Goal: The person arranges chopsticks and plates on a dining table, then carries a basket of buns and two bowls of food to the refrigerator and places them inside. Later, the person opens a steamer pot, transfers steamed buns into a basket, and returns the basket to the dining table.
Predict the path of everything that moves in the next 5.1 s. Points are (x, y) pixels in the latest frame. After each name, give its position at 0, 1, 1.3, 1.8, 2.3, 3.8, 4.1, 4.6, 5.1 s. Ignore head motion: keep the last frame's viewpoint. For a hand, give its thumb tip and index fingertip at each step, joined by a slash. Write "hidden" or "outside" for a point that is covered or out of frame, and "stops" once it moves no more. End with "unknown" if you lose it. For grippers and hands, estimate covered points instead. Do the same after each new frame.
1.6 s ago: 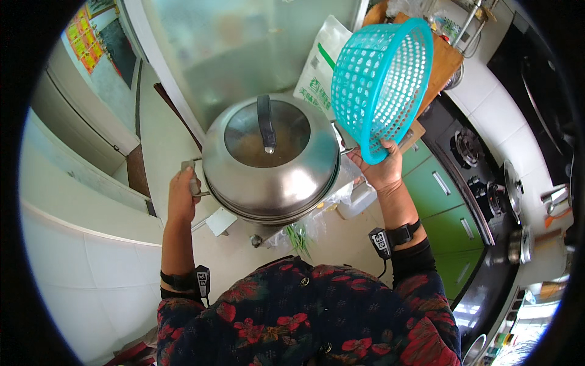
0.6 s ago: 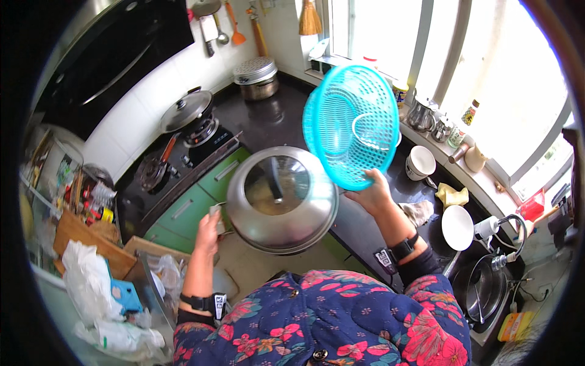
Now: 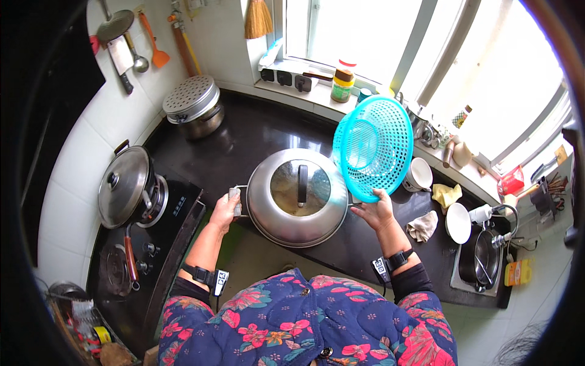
steel steamer pot: (297, 205) (295, 195) stops
domed steel and glass lid: (298, 194) (296, 185) (298, 182) (237, 122) (219, 141) (240, 155) stops
turquoise plastic basket: (373, 148) (439, 244) (447, 264) (424, 251) (407, 250) (390, 236) (378, 220) stops
round bamboo steamer mat: hidden hidden hidden hidden hidden (297, 234) (297, 234) (299, 233) (306, 227)
pale pan-fried pie: hidden hidden hidden (304, 215) (304, 215) (304, 215) (304, 215) (305, 223) (321, 201)
left hand: (238, 193)/(240, 199) (297, 169)/(295, 152) (290, 154)/(292, 139) (217, 102)/(212, 89) (209, 125)/(203, 114) (234, 144)/(231, 132) (228, 154)/(222, 149) (246, 188)/(246, 191) (245, 188)/(244, 190)
right hand: (375, 188)/(359, 186) (449, 275)/(444, 269) (452, 293)/(448, 286) (437, 282)/(432, 276) (419, 281)/(412, 281) (417, 255)/(418, 253) (382, 224)/(383, 210) (303, 216)/(300, 213) (333, 205)/(333, 198)

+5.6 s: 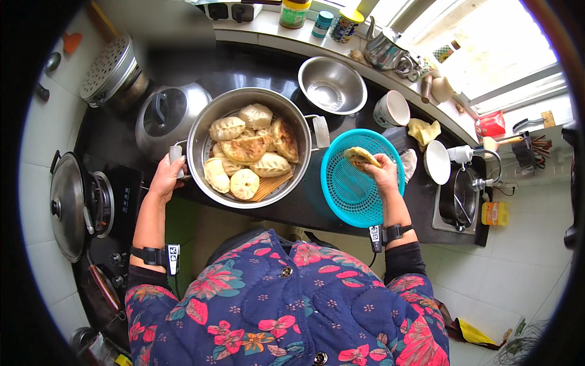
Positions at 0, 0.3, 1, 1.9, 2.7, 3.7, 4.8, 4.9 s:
pale pan-fried pie: (361, 158) (355, 157) (339, 157) (339, 157) (339, 157) hidden hidden hidden
dark browned pan-fried pie: (285, 140) (285, 140) (290, 148) (290, 143) (363, 155) (336, 163) stops
golden pan-fried pie: (245, 148) (245, 148) (245, 148) (245, 148) (245, 148) (240, 149) (370, 145) (370, 149)
right hand: (364, 166)/(370, 160) (362, 162)/(368, 153) (276, 148)/(282, 116) (285, 137)/(291, 134) (375, 159)/(373, 145) (254, 160)/(253, 140) (374, 152)/(371, 140) (378, 156)/(375, 145)

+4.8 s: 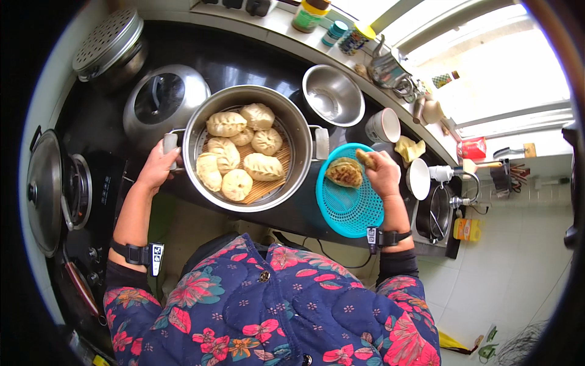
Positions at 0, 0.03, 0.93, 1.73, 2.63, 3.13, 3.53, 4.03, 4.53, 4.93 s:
round bamboo steamer mat: (259, 186) (258, 186) (257, 186) (257, 189) (245, 158) (243, 158) (240, 161) (247, 158) stops
golden pan-fried pie: (365, 158) (363, 162) (343, 168) (349, 170) stops
oblong pleated steamed bun: (226, 124) (226, 124) (226, 124) (219, 126) (335, 195) (335, 198) (335, 201) stops
oblong pleated steamed bun: (208, 171) (208, 171) (208, 171) (208, 171) (208, 171) (208, 171) (211, 173) (308, 150) (358, 209) (359, 206)
right hand: (367, 165)/(366, 154) (369, 169)/(368, 159) (349, 168)/(350, 156) (233, 133)/(225, 114) (336, 210)/(338, 189) (257, 176)/(246, 154) (222, 179)/(202, 157) (314, 166)/(316, 139) (363, 208)/(359, 194) (252, 186)/(231, 181)

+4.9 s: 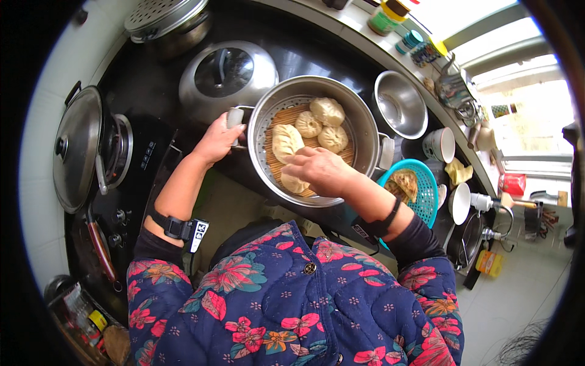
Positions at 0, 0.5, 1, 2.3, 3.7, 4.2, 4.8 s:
round steamed bun: (293, 180) (301, 176) (429, 195) (420, 203) stops
large round steamed bun: (327, 112) (327, 112) (327, 112) (323, 106) (389, 199) stops
right hand: (310, 180)/(289, 170) (306, 177)/(301, 170) (420, 201)/(432, 190) (313, 108)/(336, 96) (385, 214)/(392, 194) (353, 176)/(352, 158) (333, 168)/(323, 155)

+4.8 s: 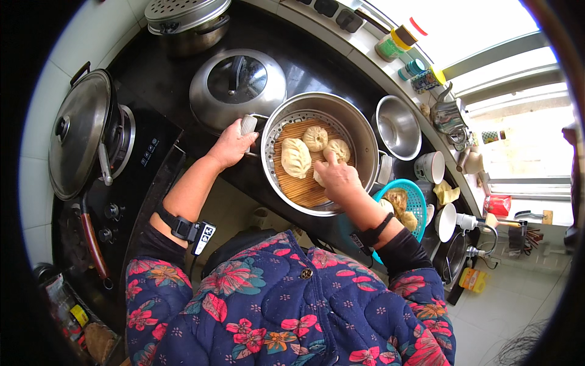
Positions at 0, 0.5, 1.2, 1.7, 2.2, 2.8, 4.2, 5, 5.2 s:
oblong pleated steamed bun: (322, 175) (394, 180) (394, 242) stops
round steamed bun: (337, 151) (337, 151) (337, 151) (332, 152) (345, 159) (401, 216) stops
oblong pleated steamed bun: (295, 157) (295, 157) (295, 157) (295, 157) (295, 157) (295, 157) (293, 167) (408, 222) (385, 235)
left hand: (255, 135)/(253, 129) (251, 134)/(251, 130) (253, 131)/(251, 126) (257, 134)/(255, 129) (252, 131)/(251, 127) (249, 127)/(247, 126) (257, 130)/(255, 125) (250, 125)/(247, 124) (250, 122)/(247, 120)
right hand: (331, 183)/(323, 170) (399, 187)/(402, 159) (394, 203)/(405, 193) (330, 161)/(334, 142) (341, 163)/(343, 146) (394, 222)/(405, 208) (294, 165)/(292, 145) (403, 231)/(410, 212) (383, 238)/(383, 228)

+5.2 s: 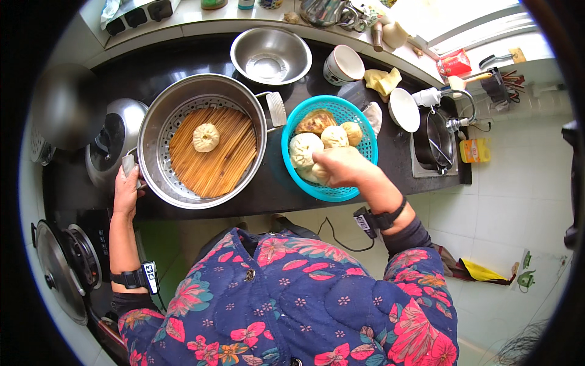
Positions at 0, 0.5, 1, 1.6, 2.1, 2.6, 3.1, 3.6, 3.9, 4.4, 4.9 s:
steel steamer pot: (202, 141) (203, 140) (209, 139) (204, 141) (200, 140) (203, 138) (185, 107) (183, 99) stops
round bamboo steamer mat: (213, 153) (213, 153) (212, 152) (213, 151) (212, 151) (213, 150) (195, 116) (193, 107) (193, 107) (190, 106) (155, 95)
small round steamed bun: (206, 137) (206, 137) (205, 142) (349, 133) (343, 162) stops
left hand: (136, 165)/(137, 162) (138, 165)/(138, 165) (143, 165)/(143, 162) (139, 164)/(140, 161) (136, 163)/(137, 163) (139, 163)/(142, 173) (132, 150)/(136, 157) (107, 144)/(111, 154) (205, 117)/(199, 117) (204, 110)/(197, 118) (128, 119)/(119, 120)
right hand: (328, 173)/(322, 163) (284, 140)/(279, 119) (213, 153)/(198, 132) (347, 147)/(354, 117) (343, 176)/(348, 147) (377, 175)/(378, 159) (385, 183)/(387, 170) (388, 175)/(391, 164) (391, 194)/(394, 181) (403, 232)/(406, 222) (400, 182)/(397, 165)

